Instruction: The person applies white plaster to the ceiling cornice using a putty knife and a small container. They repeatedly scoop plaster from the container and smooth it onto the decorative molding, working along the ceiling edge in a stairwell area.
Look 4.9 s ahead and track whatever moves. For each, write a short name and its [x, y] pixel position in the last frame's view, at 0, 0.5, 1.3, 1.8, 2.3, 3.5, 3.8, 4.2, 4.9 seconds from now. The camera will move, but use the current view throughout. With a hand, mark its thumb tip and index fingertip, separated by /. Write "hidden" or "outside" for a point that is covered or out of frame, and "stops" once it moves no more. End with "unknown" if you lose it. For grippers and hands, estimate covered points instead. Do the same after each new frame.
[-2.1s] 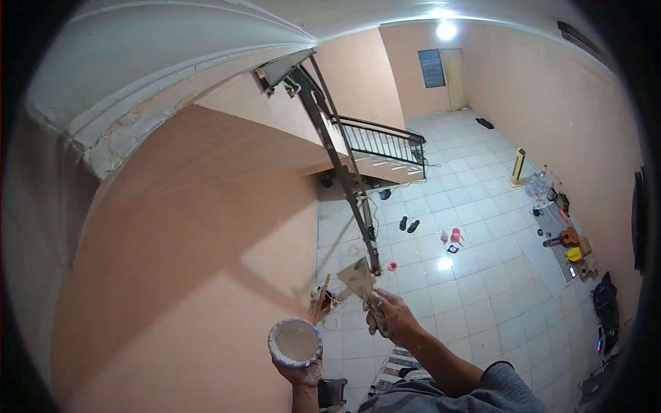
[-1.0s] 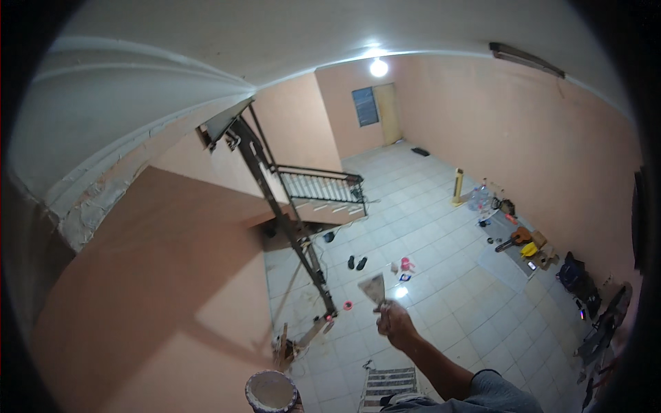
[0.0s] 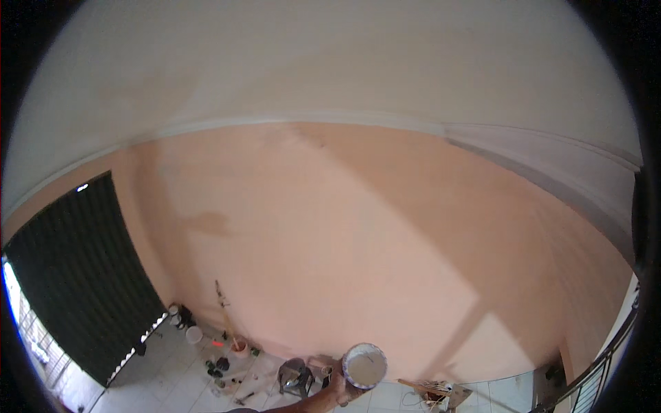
small round plaster container: [365, 367] [301, 385] [277, 389] [271, 394] outside outside outside outside [166, 410]
metal putty knife: hidden hidden hidden hidden [238, 363] [56, 220] [28, 201] [41, 191] [186, 382]
left hand: [346, 355]/[370, 355] [277, 377]/[302, 370] [255, 384]/[277, 376] [255, 397]/[270, 384] outside/[219, 408] outside outside outside outside/[158, 400]
right hand: outside/[449, 407] outside [401, 411]/[399, 409] outside [239, 376]/[235, 369] [63, 224]/[61, 221] [34, 201]/[31, 202] [51, 206]/[49, 198] [202, 389]/[192, 378]

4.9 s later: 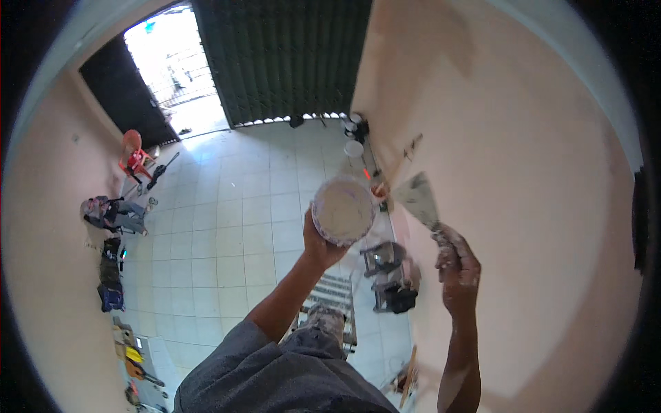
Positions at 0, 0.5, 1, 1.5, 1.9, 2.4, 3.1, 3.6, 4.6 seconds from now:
small round plaster container: [343, 211] [384, 230] [388, 240] [384, 244] [372, 240] [338, 230] [316, 229] stops
metal putty knife: [433, 223] [415, 256] [405, 274] [399, 280] [406, 269] [431, 48] outside outside outside
left hand: [310, 204]/[343, 195] [354, 210]/[387, 209] [366, 219]/[392, 223] [363, 223]/[388, 226] [349, 226]/[377, 224] [308, 224]/[338, 211] [292, 231]/[312, 216] stops
right hand: [446, 246]/[443, 226] [427, 288]/[428, 269] [414, 299]/[416, 284] [408, 296]/[405, 284] [417, 290]/[411, 277] [451, 69]/[429, 62] outside outside outside

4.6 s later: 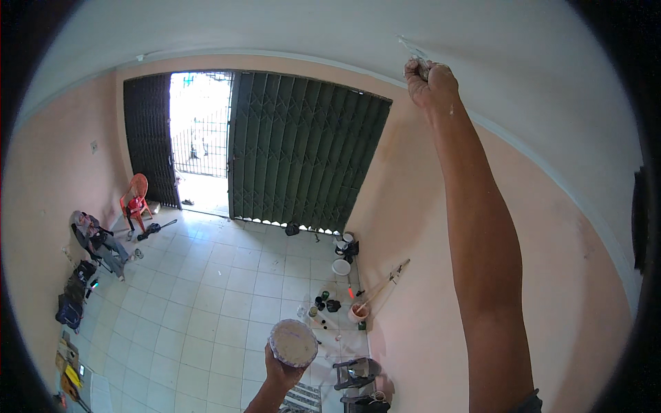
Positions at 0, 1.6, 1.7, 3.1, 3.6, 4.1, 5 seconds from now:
small round plaster container: [293, 344] [351, 278] [353, 281] [350, 310] [346, 316] [328, 323] [305, 326]
metal putty knife: [420, 60] [414, 310] [416, 311] [363, 340] [384, 327] [435, 110] [437, 54]
left hand: [269, 339]/[291, 330] [322, 265]/[356, 261] [324, 267]/[357, 263] [323, 295]/[350, 295] [322, 299]/[349, 296] [304, 311]/[331, 306] [283, 317]/[308, 312]
right hand: [433, 62]/[423, 58] [422, 325]/[417, 313] [424, 326]/[420, 314] [374, 359]/[373, 349] [400, 339]/[386, 333] [442, 128]/[435, 123] [454, 60]/[446, 61]

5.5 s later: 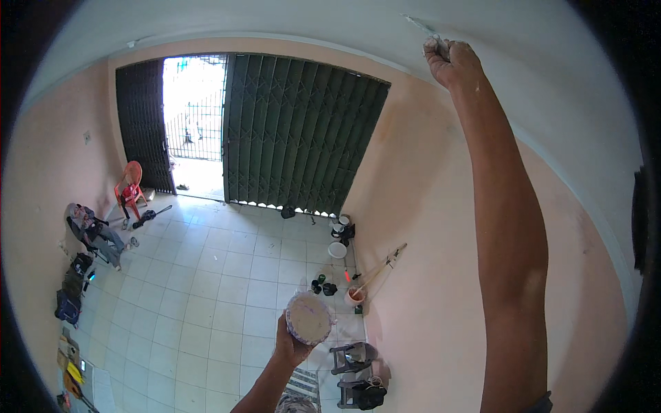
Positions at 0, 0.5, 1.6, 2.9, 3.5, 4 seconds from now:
small round plaster container: [309, 319] [310, 321] [308, 324] [322, 332] [379, 356] [423, 353]
metal putty knife: [434, 37] [447, 29] [440, 45] [485, 231] [445, 392] [463, 390]
left hand: [288, 310]/[311, 303] [285, 313]/[309, 306] [286, 315]/[310, 309] [297, 318]/[326, 313] [352, 331]/[396, 335] [401, 329]/[436, 338]
right hand: [451, 45]/[440, 39] [471, 31]/[461, 22] [456, 60]/[447, 54] [509, 273]/[477, 237] [463, 406]/[448, 391] [474, 403]/[465, 393]

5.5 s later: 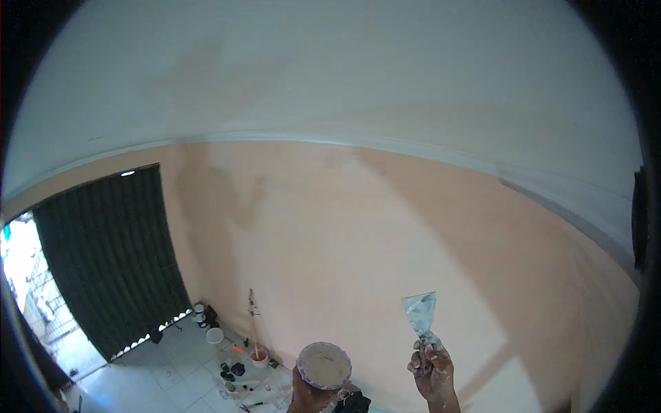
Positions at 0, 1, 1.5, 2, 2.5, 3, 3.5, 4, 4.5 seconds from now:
small round plaster container: [323, 367] [284, 387] [317, 385] [263, 410] [266, 405] [348, 370] [382, 376] [397, 362] [410, 357]
metal putty knife: [423, 331] [387, 334] [407, 338] [311, 353] [327, 366] [448, 368] [467, 379] stops
left hand: [309, 363]/[329, 352] [263, 389]/[280, 373] [297, 388]/[311, 376] outside/[254, 401] [247, 409]/[259, 395] [330, 362]/[349, 357] [365, 362]/[385, 365] [385, 347]/[401, 355] [402, 344]/[417, 350]
right hand: [433, 346]/[425, 334] [395, 348]/[386, 336] [416, 365]/[410, 355] [324, 364]/[313, 356] [341, 372]/[330, 368] [451, 379]/[448, 373] [465, 390]/[466, 382] stops

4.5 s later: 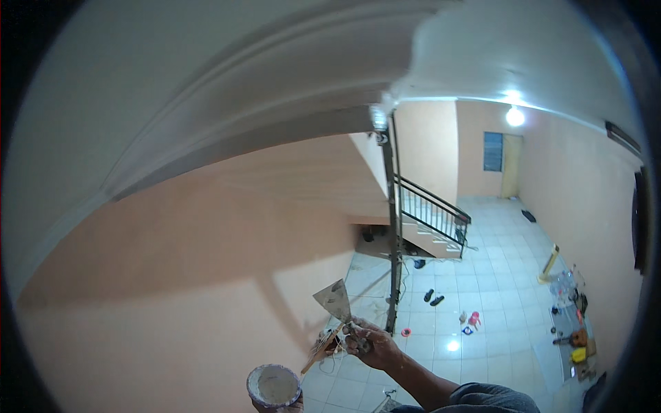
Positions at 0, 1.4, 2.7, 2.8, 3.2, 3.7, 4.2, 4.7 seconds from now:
small round plaster container: [274, 387] [306, 380] [299, 390] [300, 394] [311, 391] [325, 388] [339, 384] [328, 393]
metal putty knife: [345, 316] [357, 339] [354, 350] [356, 349] [348, 363] [347, 367] [323, 384] [325, 373]
left hand: [252, 393]/[265, 376] [269, 374]/[285, 363] [281, 391]/[298, 379] [283, 393]/[300, 382] [293, 409]/[311, 399] [294, 409]/[314, 400] [286, 394]/[304, 385] [277, 389]/[295, 375]
right hand: [359, 330]/[347, 319] [367, 342]/[361, 349] [363, 352]/[357, 357] [364, 351]/[358, 354] [360, 363]/[355, 364] [357, 370]/[356, 371] [348, 385]/[345, 376] [347, 384]/[341, 380]

